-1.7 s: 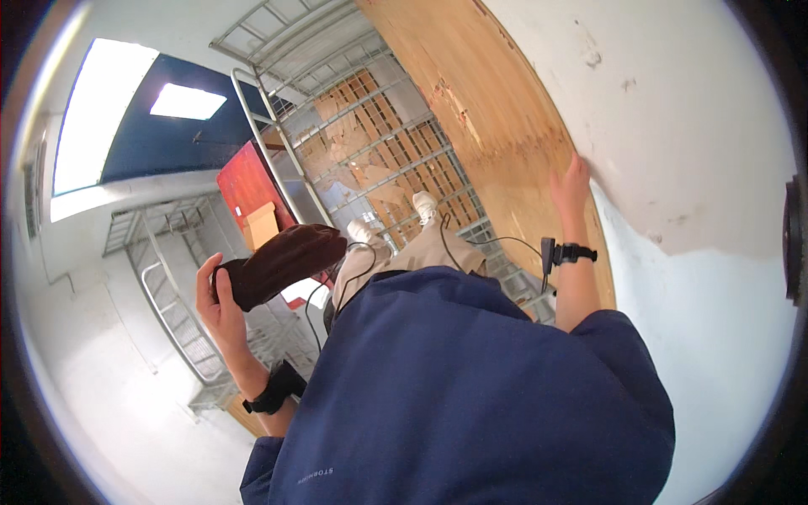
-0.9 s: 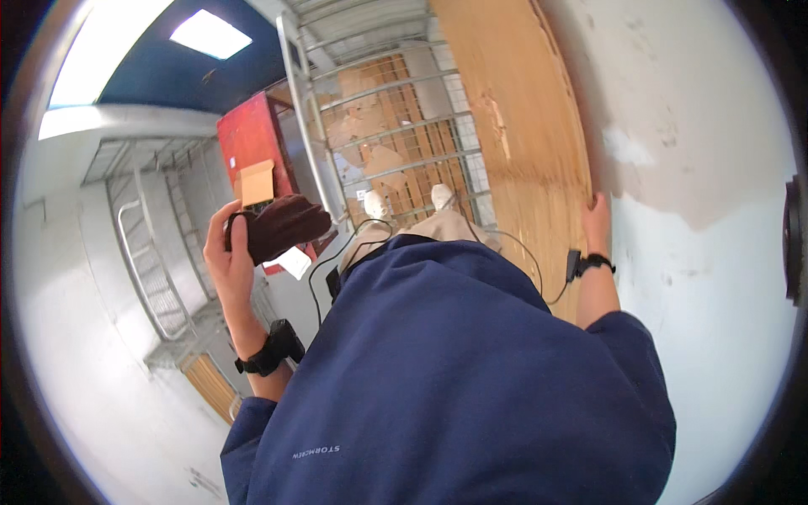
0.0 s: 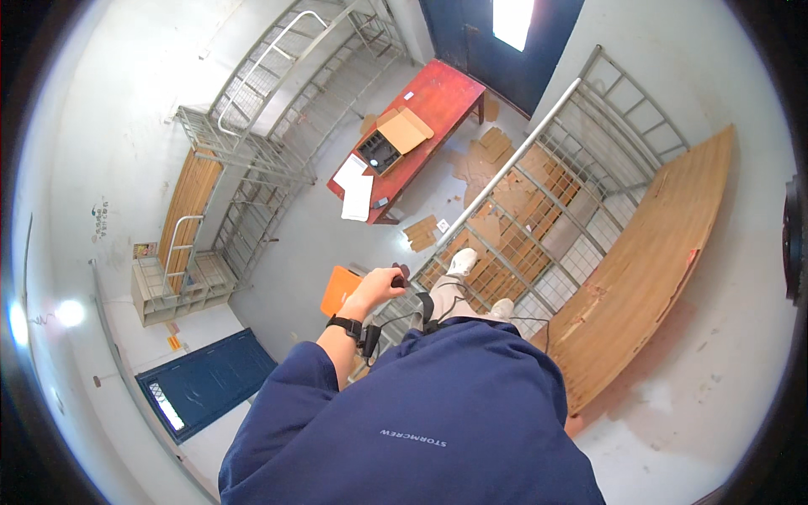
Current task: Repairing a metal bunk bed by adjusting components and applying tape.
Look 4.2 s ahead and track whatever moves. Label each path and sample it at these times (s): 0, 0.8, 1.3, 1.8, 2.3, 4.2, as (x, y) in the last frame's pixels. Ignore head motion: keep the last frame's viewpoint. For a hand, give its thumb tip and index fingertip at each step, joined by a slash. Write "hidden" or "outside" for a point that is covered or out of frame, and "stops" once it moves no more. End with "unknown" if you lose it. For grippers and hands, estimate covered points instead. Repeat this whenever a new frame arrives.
dark brown cloth: (400, 275) (407, 73) (440, 98) (440, 98) (440, 98) hidden
large plywood bed board: (638, 278) (636, 280) (624, 284) (605, 303) (561, 322) (555, 314)
left hand: (403, 286)/(399, 276) (381, 111)/(375, 95) (411, 253)/(412, 245) (462, 246)/(464, 240) (495, 263)/(496, 258) (592, 213)/(588, 214)
right hand: (565, 407)/(573, 407) (564, 405)/(569, 408) (558, 402)/(562, 407) (539, 381)/(545, 386) (495, 338)/(510, 335) (453, 376)/(448, 382)

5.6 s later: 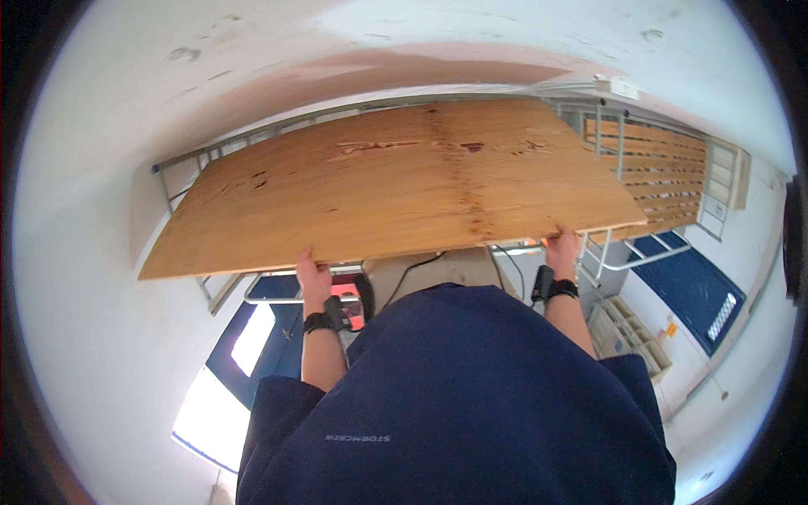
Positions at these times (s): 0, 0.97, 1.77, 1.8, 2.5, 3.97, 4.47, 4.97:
large plywood bed board: (398, 183) (379, 185) (416, 188) (417, 188) (419, 182) (412, 194) (426, 193) (440, 196)
left hand: (318, 247)/(315, 242) (317, 240)/(317, 235) (311, 255)/(318, 250) (311, 256)/(317, 251) (300, 241)/(305, 237) (330, 265)/(334, 262) (339, 261)/(351, 251) (395, 258)/(408, 256)
right hand: (558, 220)/(565, 219) (565, 212)/(565, 208) (543, 236)/(551, 233) (542, 237)/(550, 234) (547, 219)/(556, 216) (534, 237)/(541, 233) (532, 236)/(534, 233) (511, 258)/(515, 252)

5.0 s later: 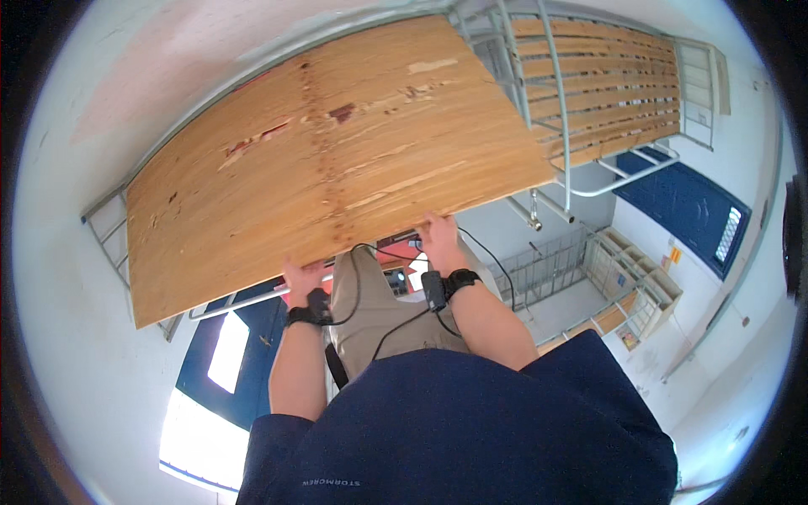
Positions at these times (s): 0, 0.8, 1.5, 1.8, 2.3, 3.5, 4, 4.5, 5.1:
large plywood bed board: (316, 158) (329, 157) (375, 151) (361, 127) (295, 54) (301, 63) (287, 95) (324, 163) (332, 172)
left hand: (286, 244)/(305, 237) (300, 259)/(313, 254) (248, 260)/(257, 261) (187, 240)/(192, 245) (135, 208)/(143, 222) (132, 222)/(146, 234) (128, 253)/(131, 245) (238, 273)/(240, 269) (280, 272)/(290, 268)
right hand: (427, 209)/(433, 200) (539, 166)/(549, 158) (522, 180)/(528, 171) (512, 166)/(519, 167) (509, 164)/(515, 169) (505, 169)/(511, 167) (500, 168)/(505, 167) (516, 165)/(512, 172) (528, 157)/(521, 176)

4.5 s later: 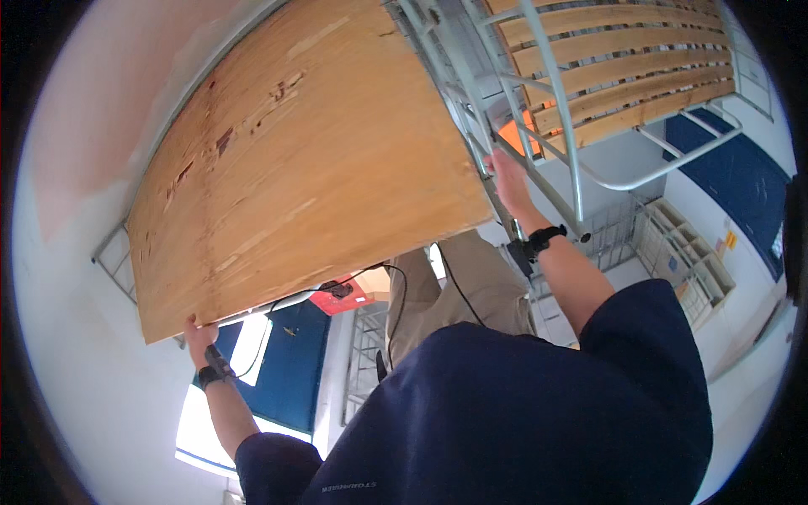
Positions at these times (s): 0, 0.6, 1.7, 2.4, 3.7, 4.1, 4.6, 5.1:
large plywood bed board: (271, 177) (279, 185) (326, 175) (330, 177) (270, 168) stops
left hand: (214, 293)/(218, 288) (252, 289)/(265, 282) (300, 247)/(307, 239) (307, 241)/(313, 234) (305, 275)/(293, 272) (329, 288)/(316, 290) stops
right hand: (506, 150)/(506, 160) (518, 138)/(512, 169) (561, 122)/(549, 157) (570, 124)/(559, 160) (567, 131)/(563, 143) (557, 137)/(556, 154) (569, 138)/(564, 158) (578, 129)/(571, 148)

